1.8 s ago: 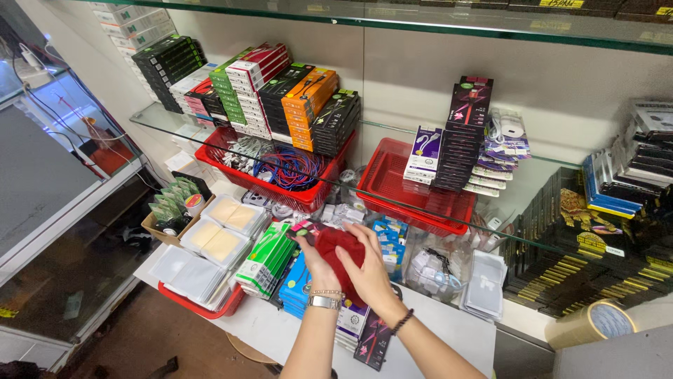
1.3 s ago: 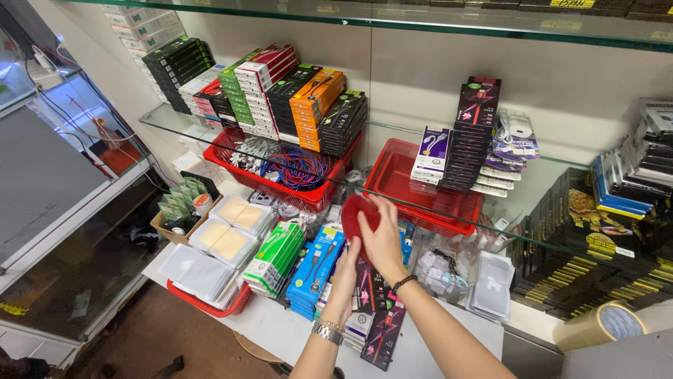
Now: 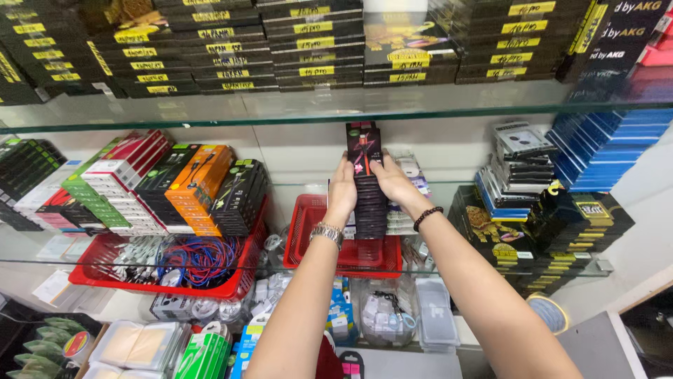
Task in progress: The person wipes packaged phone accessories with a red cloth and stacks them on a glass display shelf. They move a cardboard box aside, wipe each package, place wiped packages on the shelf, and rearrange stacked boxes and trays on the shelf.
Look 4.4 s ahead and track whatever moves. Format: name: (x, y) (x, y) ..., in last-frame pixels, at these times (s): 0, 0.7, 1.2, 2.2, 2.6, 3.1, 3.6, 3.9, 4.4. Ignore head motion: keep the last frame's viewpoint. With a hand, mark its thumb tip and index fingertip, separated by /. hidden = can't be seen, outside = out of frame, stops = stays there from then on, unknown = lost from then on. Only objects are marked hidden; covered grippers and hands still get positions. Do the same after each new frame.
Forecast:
red cloth: (328, 358) (293, 367) (308, 362) (303, 266) (311, 283) (298, 325) (265, 338) (346, 369) outside
black and pink cable box: (364, 149) (355, 138) stops
black and pink cable box: (351, 367) (351, 367) (349, 344) (326, 344) (304, 328) (256, 309) (231, 319) (244, 332) (349, 193)
left hand: (349, 155)/(345, 144) (312, 351)/(314, 344) (290, 331)/(288, 319) (320, 313)/(327, 307) (319, 317)/(313, 305) (257, 290)/(259, 276) (231, 293)/(254, 288) (227, 299)/(242, 291) (313, 190)/(314, 180)
right hand: (370, 158)/(373, 151) (350, 351)/(350, 362) (342, 307)/(347, 290) (314, 263)/(325, 241) (318, 271)/(317, 250) (304, 320)/(308, 294) (276, 344)/(284, 310) (334, 358)/(341, 332) (358, 206)/(367, 174)

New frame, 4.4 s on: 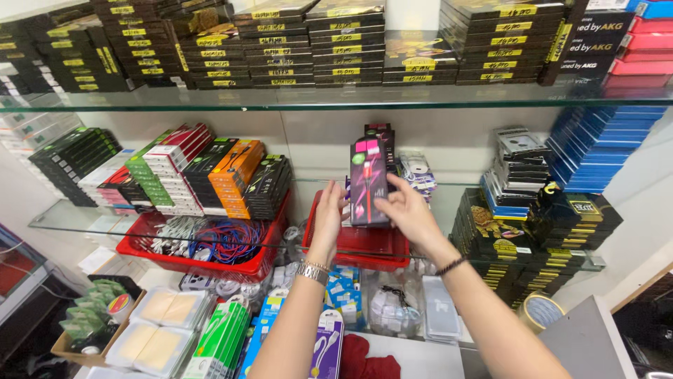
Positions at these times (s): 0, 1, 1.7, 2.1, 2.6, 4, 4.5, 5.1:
red cloth: (367, 361) (367, 361) (367, 361) (367, 361) outside (333, 296) (308, 305) (334, 322)
black and pink cable box: (369, 182) (385, 145) (369, 143) stops
purple and white cable package: (327, 345) (327, 345) (327, 345) (320, 357) (315, 338) (306, 286) (284, 283) (291, 292)
left hand: (335, 187)/(335, 180) (365, 154)/(385, 162) (300, 221)/(310, 214) (308, 326)/(309, 323) (314, 321)/(317, 312) (312, 286)/(298, 277) (278, 294)/(307, 278) (290, 284)/(300, 281)
right hand: (375, 202)/(384, 176) (398, 159)/(383, 163) (391, 241)/(376, 250) (321, 349)/(338, 339) (346, 378)/(343, 341) (330, 288)/(322, 282) (299, 315)/(305, 277) (326, 311)/(332, 289)

